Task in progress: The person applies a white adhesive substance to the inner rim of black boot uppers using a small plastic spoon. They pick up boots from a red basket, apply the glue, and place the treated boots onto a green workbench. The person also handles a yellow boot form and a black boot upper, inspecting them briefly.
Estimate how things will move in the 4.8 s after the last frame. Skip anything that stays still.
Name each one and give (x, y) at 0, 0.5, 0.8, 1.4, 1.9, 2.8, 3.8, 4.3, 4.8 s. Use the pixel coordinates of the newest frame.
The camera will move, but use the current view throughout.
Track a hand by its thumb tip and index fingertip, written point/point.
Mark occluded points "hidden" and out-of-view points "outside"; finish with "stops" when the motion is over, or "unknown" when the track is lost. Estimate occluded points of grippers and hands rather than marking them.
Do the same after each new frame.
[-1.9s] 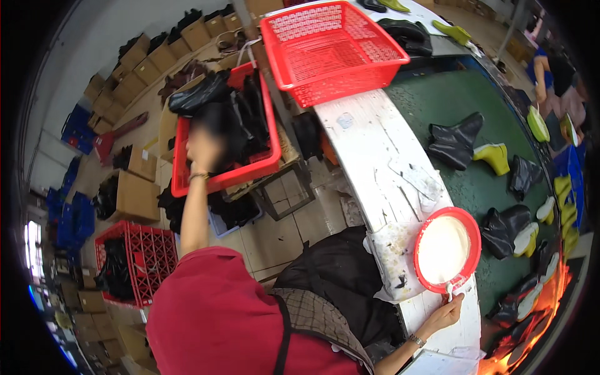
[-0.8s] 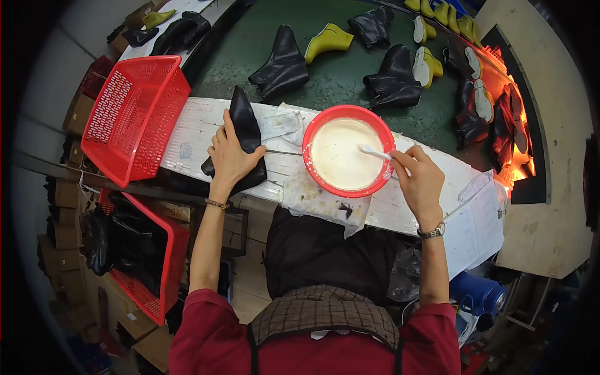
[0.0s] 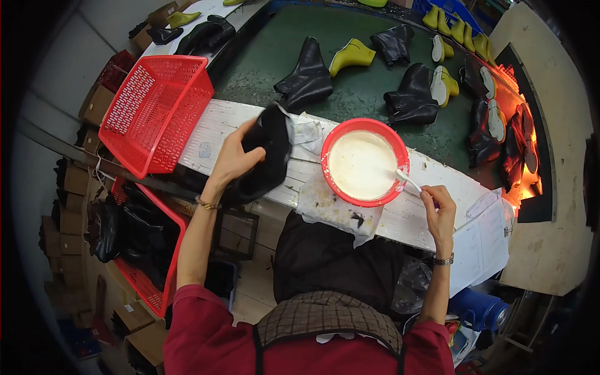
white and purple glue brush: (411, 182) (379, 167) (379, 179) (394, 174) (398, 171) (383, 145) (389, 159) (372, 160) (358, 155)
black leather boot upper: (262, 155) (303, 192) (296, 185) (273, 150) (264, 152) (319, 153) (275, 171) (293, 188) (318, 198)
left hand: (259, 150)/(260, 121) (288, 191)/(311, 165) (282, 184)/(306, 160) (281, 159)/(261, 109) (250, 193)/(254, 148) (299, 199)/(290, 157) (235, 203)/(246, 187) (241, 214)/(261, 191) (265, 221)/(293, 202)
right hand: (423, 194)/(423, 189) (388, 173)/(391, 164) (386, 182)/(388, 172) (403, 173)/(406, 172) (409, 178)/(412, 175) (391, 154)/(396, 145) (401, 164)/(403, 158) (382, 166)/(385, 158) (374, 157)/(375, 151)

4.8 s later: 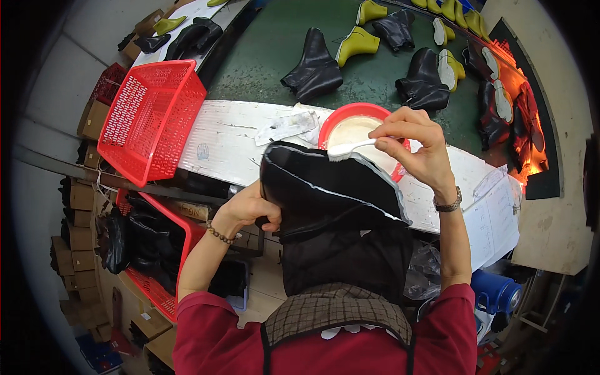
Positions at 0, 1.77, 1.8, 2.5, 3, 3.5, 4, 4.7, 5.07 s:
white and purple glue brush: (360, 144) (424, 217) (427, 219) (437, 225) (442, 216) (415, 170) stops
black leather boot upper: (323, 190) (329, 15) stops
black leather boot upper: (184, 42) (184, 42) (177, 39) (187, 40) (173, 21) (206, 44) (249, 145) (247, 152) (247, 150)
left hand: (271, 219)/(298, 197) (209, 35)/(203, 29) (194, 39)/(187, 35) (179, 62)/(165, 45) (165, 41)/(162, 40) (199, 75)/(206, 64) (249, 159)/(245, 140) (248, 141)/(249, 148) (248, 141)/(249, 153)
right hand: (378, 145)/(377, 138) (445, 185)/(436, 185) (448, 183)/(436, 186) (456, 186)/(442, 195) (454, 177)/(442, 185) (319, 157)/(323, 149) (250, 169)/(248, 146) (265, 129)/(264, 139) (264, 131)/(263, 141)

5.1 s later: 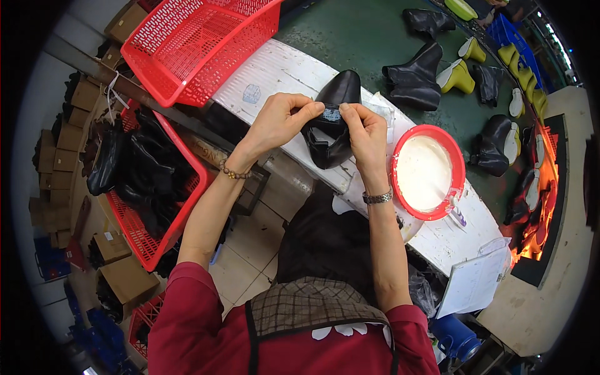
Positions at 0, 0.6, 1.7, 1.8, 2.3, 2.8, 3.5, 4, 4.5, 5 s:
black leather boot upper: (333, 120) (335, 121) outside stops
right hand: (343, 104)/(335, 113) (350, 106)/(344, 112) (446, 222)/(440, 224) (442, 228)/(433, 233) (448, 223)/(436, 228) (445, 223)/(433, 228) (440, 218)/(429, 227) (444, 224)/(436, 228) (442, 225)/(437, 227) (437, 221)/(434, 219)

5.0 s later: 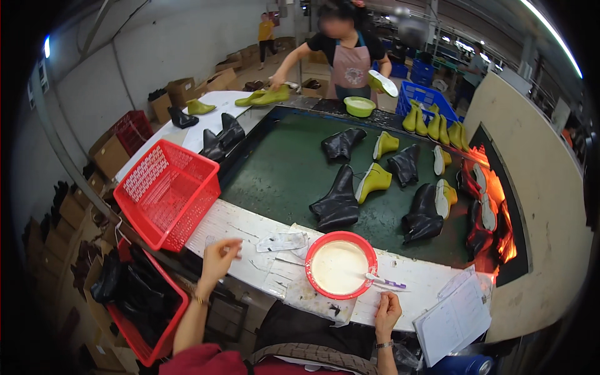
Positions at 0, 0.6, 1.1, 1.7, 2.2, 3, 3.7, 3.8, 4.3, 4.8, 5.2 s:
white and purple glue brush: (381, 280) (381, 280) (379, 279) (378, 279) (374, 276) (374, 274) (376, 277) (376, 276) (374, 277) (367, 280) (368, 281)
black leather boot upper: hidden hidden (151, 289) (188, 234) (254, 245) (241, 230) (238, 235) stops
left hand: (236, 247)/(239, 241) (175, 308)/(154, 281) (143, 298)/(131, 284) (156, 252)/(144, 233) (244, 233)/(234, 216) (244, 219)/(237, 198) (249, 234)/(239, 211) stops
right hand: (384, 295)/(381, 295) (394, 292)/(388, 308) (388, 284)/(394, 280) (387, 286)/(390, 277) (381, 284)/(385, 274) (376, 283)/(387, 273) (379, 284)/(389, 273) stops

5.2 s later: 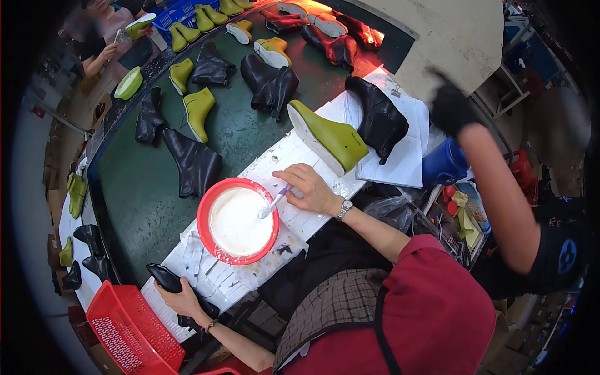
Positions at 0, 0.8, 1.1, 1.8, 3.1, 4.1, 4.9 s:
white and purple glue brush: (275, 202) (301, 194) stops
black zippered boot upper: (380, 119) (373, 118) (389, 101) (384, 120) (367, 128) (354, 176) (355, 204)
left hand: (180, 280)/(154, 279) (180, 280)/(154, 279) (179, 280)/(155, 279) (179, 281)/(154, 280) (180, 280)/(154, 279) (306, 184)/(241, 131) (312, 182)/(282, 145)
right hand: (290, 192)/(277, 175) (374, 112)/(383, 99) (407, 108)/(408, 94) (416, 129)/(407, 99) (401, 129)/(388, 115) (381, 151)/(353, 147) (383, 171)/(352, 163)

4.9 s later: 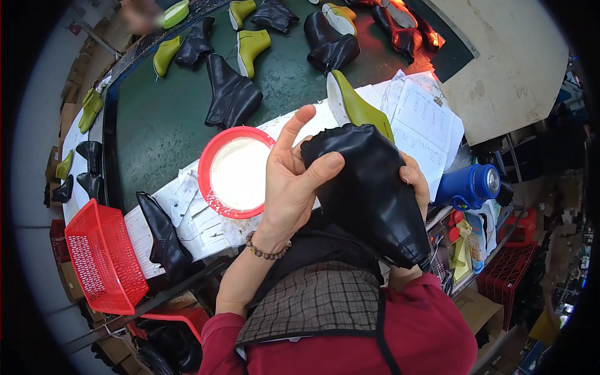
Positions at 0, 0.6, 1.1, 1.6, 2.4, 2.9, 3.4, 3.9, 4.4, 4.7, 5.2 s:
black zippered boot upper: (370, 192) (368, 158) (374, 147) (378, 131) (408, 113) (397, 123) (397, 137) (357, 131) (188, 131) (163, 170) (151, 204)
yellow boot form: (356, 108) (356, 108) (356, 108) (356, 108) (356, 108) (356, 108) (356, 108) (356, 108) (349, 103) (344, 108) (340, 110)
left hand: (336, 152)/(315, 106) (302, 128)/(302, 110) (320, 143)/(343, 144) (288, 114)/(335, 118) (370, 143)/(380, 129) (374, 159)/(372, 126) (370, 166)/(373, 139) (309, 158)/(313, 135) (158, 163)/(148, 138) (144, 205)/(127, 183) (149, 234)/(140, 210)
right hand: (409, 169)/(380, 150) (416, 142)/(396, 133) (435, 139)/(403, 125) (412, 148)/(398, 126) (421, 160)/(419, 144) (404, 159)/(399, 140) (400, 158)/(383, 140) (384, 160)/(379, 142) (351, 130)/(371, 94) (351, 126)/(368, 92) (354, 124)/(368, 90)

